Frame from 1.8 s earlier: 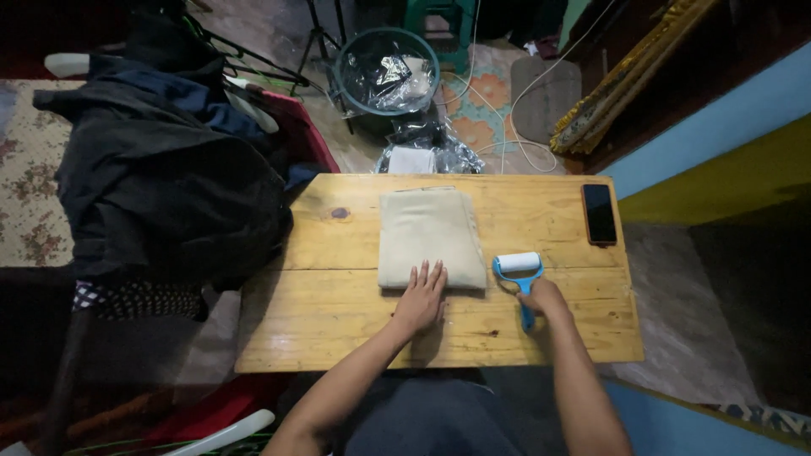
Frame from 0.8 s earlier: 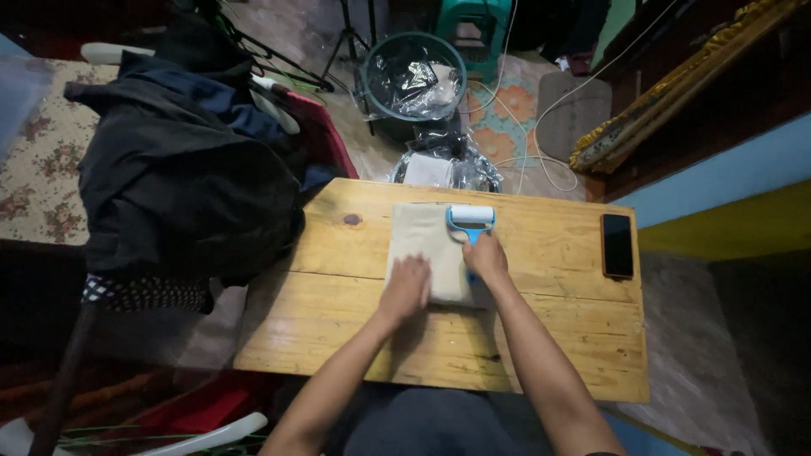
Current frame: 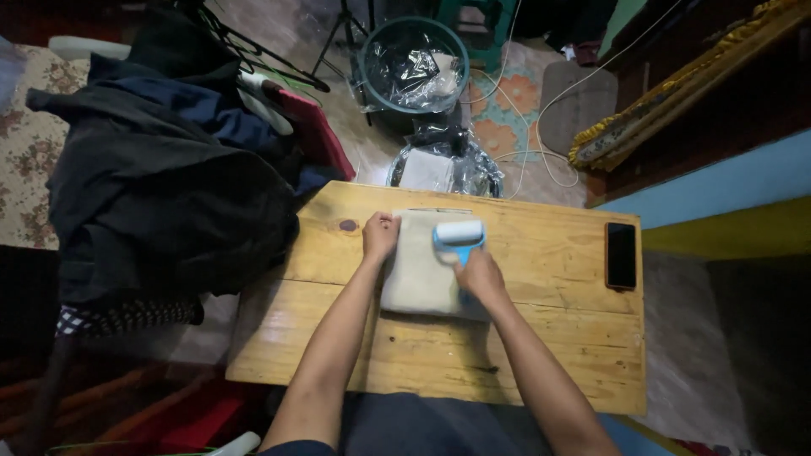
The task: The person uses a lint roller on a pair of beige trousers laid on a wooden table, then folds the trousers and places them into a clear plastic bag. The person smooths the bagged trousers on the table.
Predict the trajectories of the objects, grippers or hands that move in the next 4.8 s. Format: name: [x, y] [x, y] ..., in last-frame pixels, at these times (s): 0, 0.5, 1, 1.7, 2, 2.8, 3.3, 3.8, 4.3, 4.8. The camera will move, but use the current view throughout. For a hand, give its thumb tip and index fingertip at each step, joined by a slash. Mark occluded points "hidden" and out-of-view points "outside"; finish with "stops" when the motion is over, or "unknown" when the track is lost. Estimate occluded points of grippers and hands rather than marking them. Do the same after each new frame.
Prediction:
blue lint roller: [461, 250] [429, 249] [415, 266] [427, 293] [458, 294] [428, 309] [418, 266] [427, 301] [441, 252] [462, 317]
left hand: [399, 218]/[393, 220] [394, 214]/[392, 215] [392, 213]/[392, 213] [400, 236]/[390, 237] [395, 247]/[390, 248] [393, 285]/[388, 284] [390, 292]/[389, 289] [390, 284]/[388, 284] [392, 286]/[387, 286] [393, 280]/[383, 276]
right hand: [459, 263]/[472, 263] [422, 265]/[437, 270] [428, 276]/[429, 265] [442, 303]/[441, 291] [476, 305]/[472, 295] [426, 328]/[439, 325] [412, 280]/[427, 285] [419, 314]/[438, 320] [432, 263]/[450, 271] [455, 333]/[471, 333]

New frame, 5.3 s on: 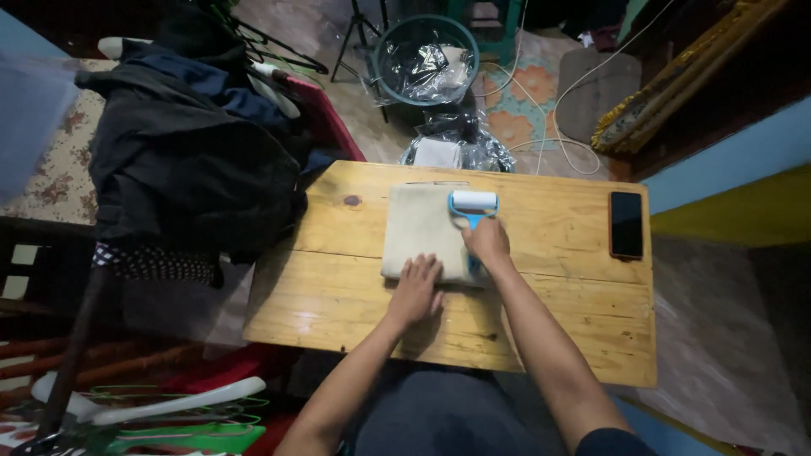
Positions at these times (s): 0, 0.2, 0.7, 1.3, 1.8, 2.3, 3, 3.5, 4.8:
blue lint roller: [474, 217] [483, 222] [527, 261] [549, 266] [549, 268] [549, 268] [549, 268] [549, 268] [458, 232]
folded beige trousers: [435, 233] [435, 233] [435, 233] [435, 233] [435, 233] [440, 234] [428, 252] stops
left hand: [441, 294]/[441, 263] [442, 303]/[447, 266] [423, 295]/[429, 254] [401, 286]/[407, 250] [396, 270]/[411, 256] [395, 229]/[391, 207] [428, 253]/[424, 222] [412, 256]/[402, 224] [427, 301]/[419, 267]
right hand: [467, 227]/[480, 236] [475, 235]/[490, 238] [520, 276]/[535, 281] [536, 276]/[571, 273] [466, 288]/[461, 255] [487, 240]/[496, 216] [432, 254]/[440, 231] [430, 259]/[452, 231] [450, 244]/[464, 244]

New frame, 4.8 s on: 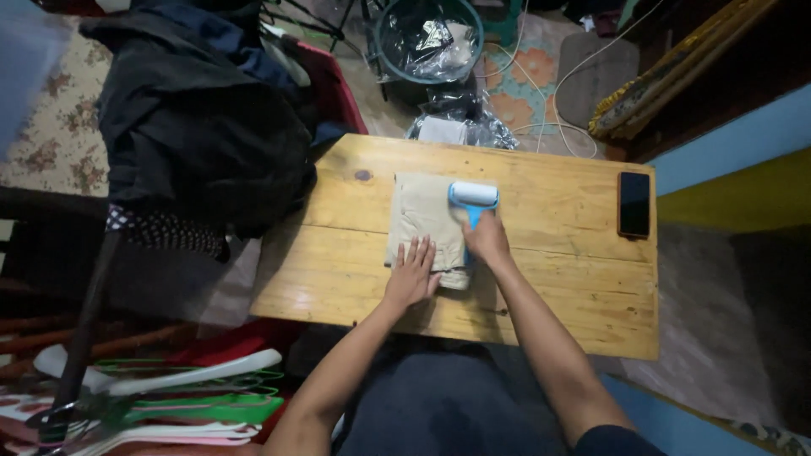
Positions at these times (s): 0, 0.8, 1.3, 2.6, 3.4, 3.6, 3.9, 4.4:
blue lint roller: [474, 209] [437, 199] [417, 233] [487, 223] [498, 251] [458, 258] [459, 267] [574, 243]
left hand: [442, 277]/[434, 243] [409, 264]/[395, 239] [405, 257]/[401, 259] [404, 246]/[397, 247] [411, 260]/[399, 257] [413, 262]/[398, 256] [409, 266]/[395, 257] [415, 249]/[388, 223]
right hand: [465, 221]/[479, 222] [430, 212]/[446, 214] [408, 250]/[426, 246] [505, 236]/[505, 223] [519, 262]/[519, 249] [479, 270]/[476, 256] [477, 278]/[474, 263] [561, 259]/[575, 259]

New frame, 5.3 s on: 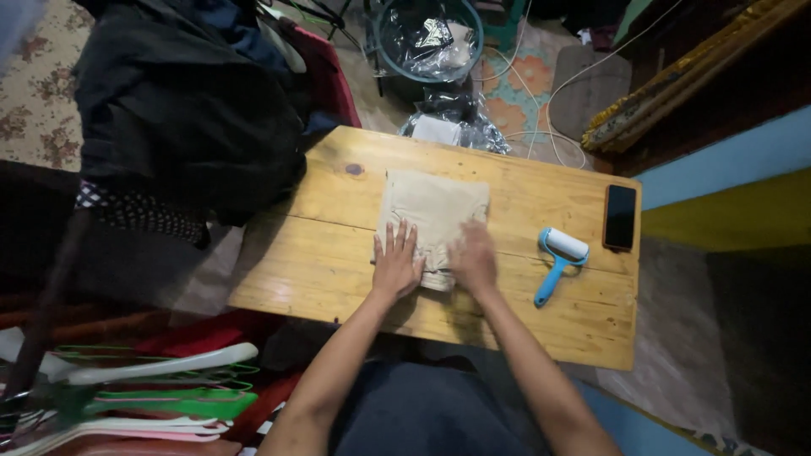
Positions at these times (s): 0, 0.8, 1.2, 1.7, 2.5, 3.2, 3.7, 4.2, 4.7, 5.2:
clear plastic bag: hidden hidden hidden hidden hidden hidden hidden hidden [351, 369] [430, 299]
left hand: [426, 259]/[416, 228] [412, 268]/[406, 232] [407, 271]/[399, 241] [336, 319]/[336, 314] [332, 319]/[328, 308] [349, 345]/[343, 345] [332, 363]/[329, 360] [340, 368]/[337, 366] [376, 379]/[367, 370] [466, 345]/[468, 331]
right hand: [452, 242]/[462, 223] [411, 266]/[423, 236] [422, 258]/[435, 233] [362, 344]/[356, 333] [340, 340]/[336, 327] [325, 342]/[349, 325] [345, 330]/[347, 318] [373, 365]/[365, 343] [393, 367]/[391, 355] [499, 269]/[486, 264]

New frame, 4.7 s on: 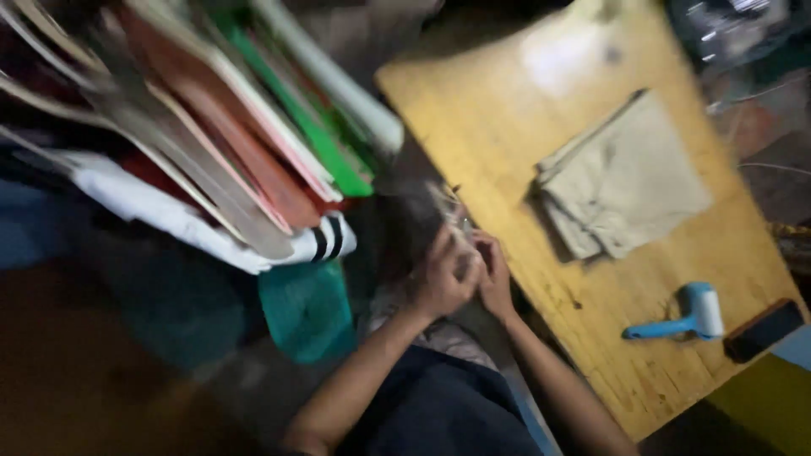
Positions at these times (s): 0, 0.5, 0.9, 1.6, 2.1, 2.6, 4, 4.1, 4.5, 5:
clear plastic bag: [437, 222] [568, 219] [557, 212] [659, 117] [664, 117] [668, 123] [691, 161] [694, 159] [647, 168] [621, 154]
left hand: [477, 258]/[470, 241] [577, 292]/[590, 281] [540, 278]/[545, 274] [673, 183]/[685, 170] [697, 219]/[696, 192] [676, 204]/[674, 196] [718, 292]/[736, 278] [729, 296]/[746, 281] [688, 68]/[687, 22] [629, 51]/[620, 57]
right hand: [477, 252]/[475, 238] [667, 248]/[643, 229] [648, 220]/[648, 215] [613, 212]/[592, 215] [649, 223]/[640, 220] [650, 233]/[642, 228] [708, 110]/[703, 90] [712, 108]/[699, 88] [725, 119]/[708, 99] [686, 140]/[668, 120]

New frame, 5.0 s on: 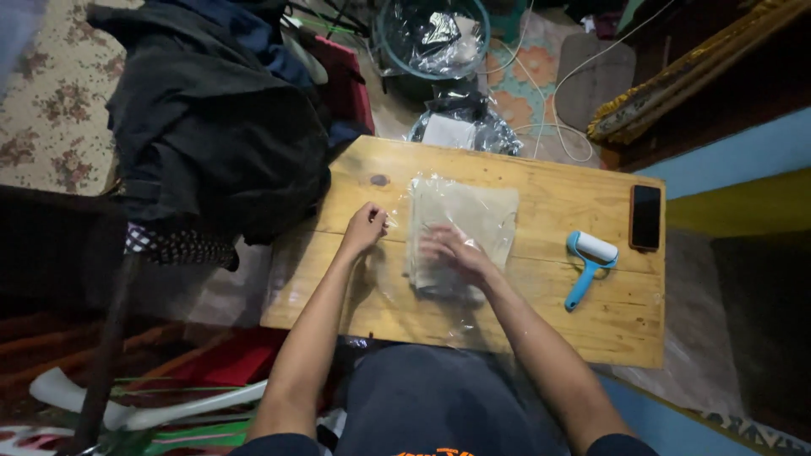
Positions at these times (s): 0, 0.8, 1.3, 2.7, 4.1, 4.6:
folded beige trousers: [461, 236] [461, 236] [461, 236] [462, 235] [558, 256] [540, 244]
clear plastic bag: [428, 257] [392, 253] [401, 257] [421, 250] [407, 255] [403, 248]
left hand: [384, 212]/[386, 214] [320, 227]/[316, 225] [494, 275]/[472, 237] [445, 239]/[446, 246] [463, 231]/[462, 233] [461, 233]/[461, 234]
right hand: [440, 235]/[431, 225] [467, 242]/[449, 234] [462, 239]/[456, 232] [476, 241]/[493, 233] [566, 258]/[568, 237] [530, 278]/[539, 240]

